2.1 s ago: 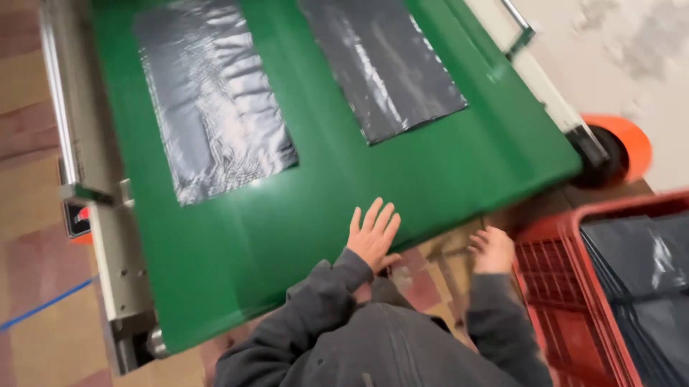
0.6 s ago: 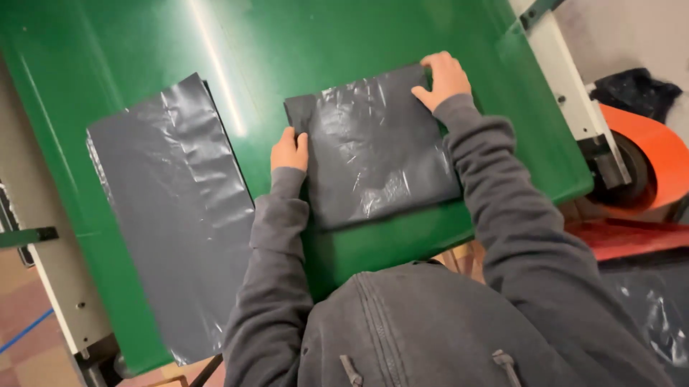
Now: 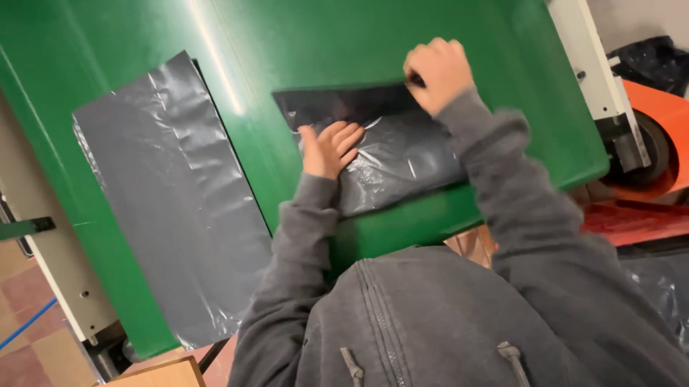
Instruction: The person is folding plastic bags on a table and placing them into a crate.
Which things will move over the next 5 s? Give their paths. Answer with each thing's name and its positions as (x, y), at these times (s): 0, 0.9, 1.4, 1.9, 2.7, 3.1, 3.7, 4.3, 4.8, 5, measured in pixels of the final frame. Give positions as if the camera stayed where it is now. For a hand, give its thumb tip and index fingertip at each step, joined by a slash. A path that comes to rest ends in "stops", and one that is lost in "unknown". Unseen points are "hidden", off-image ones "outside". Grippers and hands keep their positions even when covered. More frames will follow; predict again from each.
dark grey plastic bag: (379, 145) (410, 156) (392, 165) (384, 162) (364, 183) (270, 223) stops
dark grey plastic bag: (170, 199) (170, 199) (170, 199) (170, 199) (170, 199) (173, 195) (155, 219) (141, 212) (173, 178) (183, 180)
left hand: (300, 126)/(346, 121) (394, 185)/(366, 149) (373, 207)/(362, 202) (351, 151)/(334, 157) (253, 247)/(241, 229) (167, 276)/(151, 266) (169, 282)/(161, 270) (170, 301)/(161, 289) (62, 208)/(119, 218) (118, 215)/(126, 227)
right hand: (412, 84)/(411, 77) (400, 156)/(411, 112) (373, 215)/(364, 188) (407, 159)/(405, 150) (363, 167)/(357, 137) (272, 253)/(240, 237) (231, 253)/(211, 246) (228, 265)/(222, 258) (213, 153)/(219, 150) (207, 133)/(214, 127)

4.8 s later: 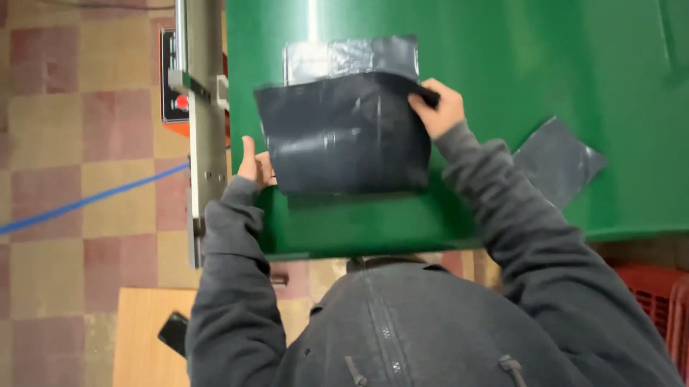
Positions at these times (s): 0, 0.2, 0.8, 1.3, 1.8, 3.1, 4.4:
dark grey plastic bag: (560, 161) (560, 161) (560, 161) (560, 161) (560, 161) (568, 157) outside
dark grey plastic bag: (347, 127) (345, 131) (346, 123) (324, 156) (345, 184) (528, 145) outside
left hand: (245, 141)/(282, 160) (281, 158)/(282, 171) (323, 133)/(333, 129) (272, 166)/(247, 140) (322, 205)/(319, 213) (493, 126)/(472, 118) (615, 298)/(623, 289)
right hand: (408, 102)/(415, 100) (386, 87)/(394, 82) (387, 87)/(390, 76) (384, 170)/(374, 164) (334, 233)/(331, 225) (536, 149)/(556, 146) outside

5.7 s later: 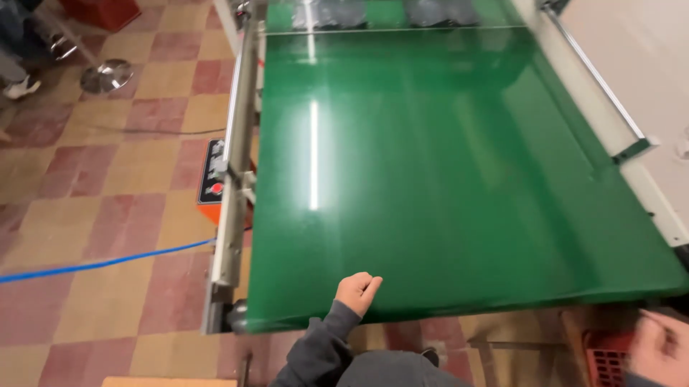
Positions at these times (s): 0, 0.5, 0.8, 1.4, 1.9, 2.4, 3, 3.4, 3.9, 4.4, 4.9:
dark grey plastic bag: (441, 12) (441, 12) (441, 12) (441, 12) (441, 12) (441, 12) (593, 219) (571, 220) (667, 290) (543, 279) (545, 269)
left hand: (376, 281)/(366, 294) (366, 275)/(378, 282) (383, 264)/(417, 269) (389, 276)/(431, 282) (447, 332)/(457, 291) (470, 332)/(490, 301) (541, 320)/(550, 291) (562, 331)/(556, 293) (586, 377)/(592, 367) (464, 251)/(457, 242) (475, 240)/(459, 231)
right hand: (628, 311)/(627, 306) (483, 270)/(479, 266) (392, 287)/(388, 272) (420, 279)/(424, 285) (524, 312)/(520, 319) (538, 314)/(534, 315) (615, 291)/(632, 287) (592, 262)/(606, 258) outside/(684, 315) (570, 232)/(567, 235) (535, 221)/(537, 200)

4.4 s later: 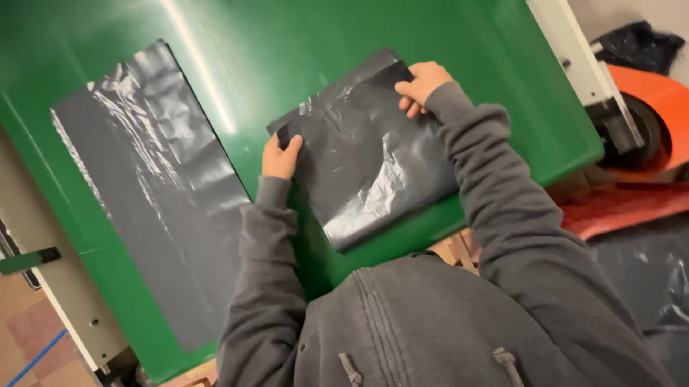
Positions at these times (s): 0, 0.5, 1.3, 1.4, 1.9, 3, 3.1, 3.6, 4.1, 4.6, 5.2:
dark grey plastic bag: (364, 151) (369, 140) (399, 155) (404, 153) (421, 150) (394, 167) (391, 174) (320, 232) stops
dark grey plastic bag: (151, 193) (151, 193) (151, 193) (151, 193) (151, 193) (151, 193) (160, 228) (144, 236) (139, 233) (132, 264) (159, 223)
left hand: (298, 138)/(293, 129) (299, 122)/(278, 115) (330, 176)/(318, 165) (353, 197)/(327, 184) (403, 178)/(395, 183) (313, 231)/(280, 191) (282, 246)/(240, 204) (250, 276)/(219, 236) (234, 278)/(200, 247) (129, 249)/(123, 246) (125, 180)/(103, 170)
right hand: (406, 86)/(406, 90) (387, 83)/(386, 55) (454, 157)/(441, 151) (455, 154)/(445, 148) (407, 203)/(396, 190) (384, 161)/(385, 125) (384, 164)/(390, 127) (274, 270)/(255, 223) (260, 235)/(268, 228) (274, 194)/(281, 200) (247, 165)/(254, 143)

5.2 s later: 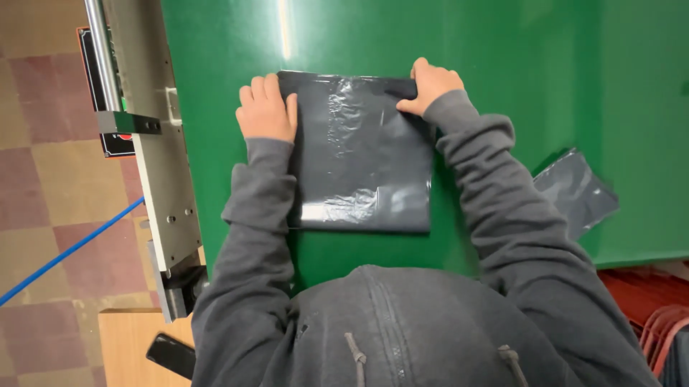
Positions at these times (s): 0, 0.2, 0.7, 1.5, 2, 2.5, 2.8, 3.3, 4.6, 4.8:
dark grey plastic bag: (576, 193) (576, 193) (576, 193) (576, 193) (576, 193) (585, 172) (568, 167) (642, 250) outside outside
dark grey plastic bag: (357, 152) (356, 146) (352, 192) (338, 193) (408, 189) (554, 152) (543, 152) (607, 224) outside outside
left hand: (294, 99)/(279, 85) (320, 122)/(340, 127) (267, 172)/(254, 151) (291, 161)/(310, 182) (382, 166)/(376, 162) (518, 121)/(504, 116) (509, 124)/(489, 108) (532, 169)/(538, 156) (493, 214)/(510, 211) (483, 207)/(493, 209)
right hand: (404, 106)/(418, 82) (401, 95)/(404, 79) (405, 201)/(391, 201) (353, 215)/(351, 208) (402, 192)/(410, 189) (548, 163)/(558, 166) (536, 163)/(551, 168) (565, 193)/(638, 158) outside outside

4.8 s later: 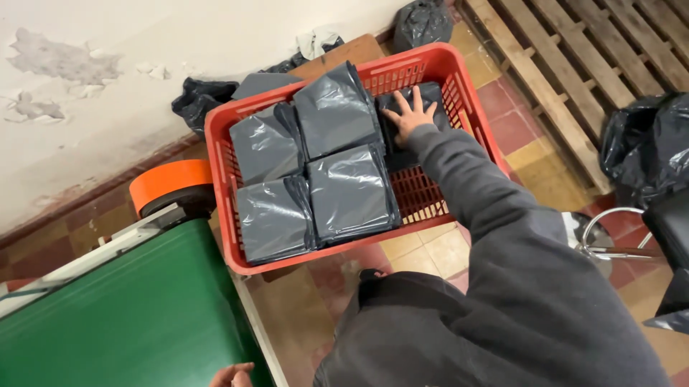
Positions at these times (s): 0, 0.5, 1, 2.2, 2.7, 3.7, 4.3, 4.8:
dark grey plastic bag: (413, 124) (394, 136) hidden hidden hidden hidden hidden hidden
dark grey plastic bag: (413, 120) (392, 132) hidden hidden hidden hidden hidden hidden
left hand: (239, 371)/(237, 365) outside outside outside outside outside outside outside
right hand: (400, 139)/(384, 107) (387, 95)/(377, 78) (236, 336)/(230, 342) outside outside (194, 365)/(191, 339) outside outside

